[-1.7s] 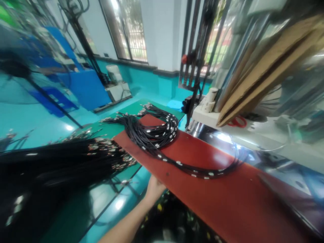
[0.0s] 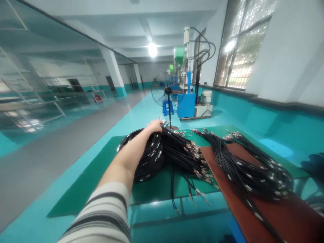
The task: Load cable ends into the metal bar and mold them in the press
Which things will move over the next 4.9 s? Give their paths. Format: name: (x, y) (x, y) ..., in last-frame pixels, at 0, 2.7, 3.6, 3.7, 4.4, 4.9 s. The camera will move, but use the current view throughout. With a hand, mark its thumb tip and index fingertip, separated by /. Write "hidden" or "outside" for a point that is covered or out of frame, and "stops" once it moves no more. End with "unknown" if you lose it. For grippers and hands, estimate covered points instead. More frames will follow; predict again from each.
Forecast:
looped bunch of black cables with metal ends: hidden hidden (282, 241) outside outside (282, 239)
left hand: (161, 132)/(163, 125) (176, 138)/(176, 138) unknown

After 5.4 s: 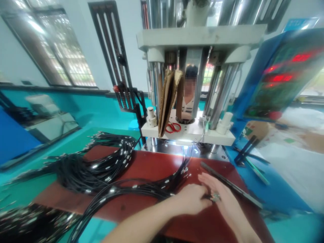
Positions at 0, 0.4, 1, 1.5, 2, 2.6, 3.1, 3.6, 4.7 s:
long metal fixture bar: (232, 185) (232, 185) (220, 186) (217, 184) (213, 182) (214, 184) (215, 183) (211, 183) (210, 180)
left hand: (210, 203)/(208, 202) (211, 190)/(211, 195) (211, 194)/(207, 192) (215, 202)/(213, 202) (214, 202)/(213, 202) (214, 199)/(211, 199) (209, 182)/(207, 187) (211, 191)/(207, 193) (209, 185)/(205, 188)
right hand: (215, 179)/(205, 174) (215, 173)/(207, 169) (231, 206)/(228, 207) (222, 193)/(217, 209) (218, 192)/(212, 199) (220, 191)/(214, 186) (220, 191)/(215, 186) (215, 191)/(215, 184) (217, 192)/(215, 185)

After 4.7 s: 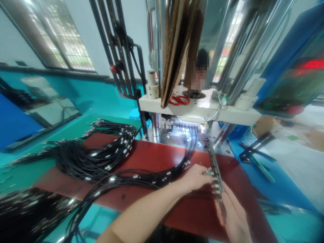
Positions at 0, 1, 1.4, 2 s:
long metal fixture bar: (217, 177) (215, 175) (213, 174) (211, 174)
left hand: (213, 180)/(209, 183) (208, 168)/(204, 175) (208, 171)/(207, 178) (204, 166)/(200, 172)

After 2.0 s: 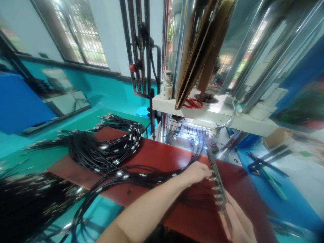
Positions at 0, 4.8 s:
thin bunch of black cables with white labels: (166, 174) (207, 151)
left hand: (211, 173)/(207, 178) (210, 149)/(220, 156)
right hand: (227, 199)/(222, 189) (218, 127)/(215, 131)

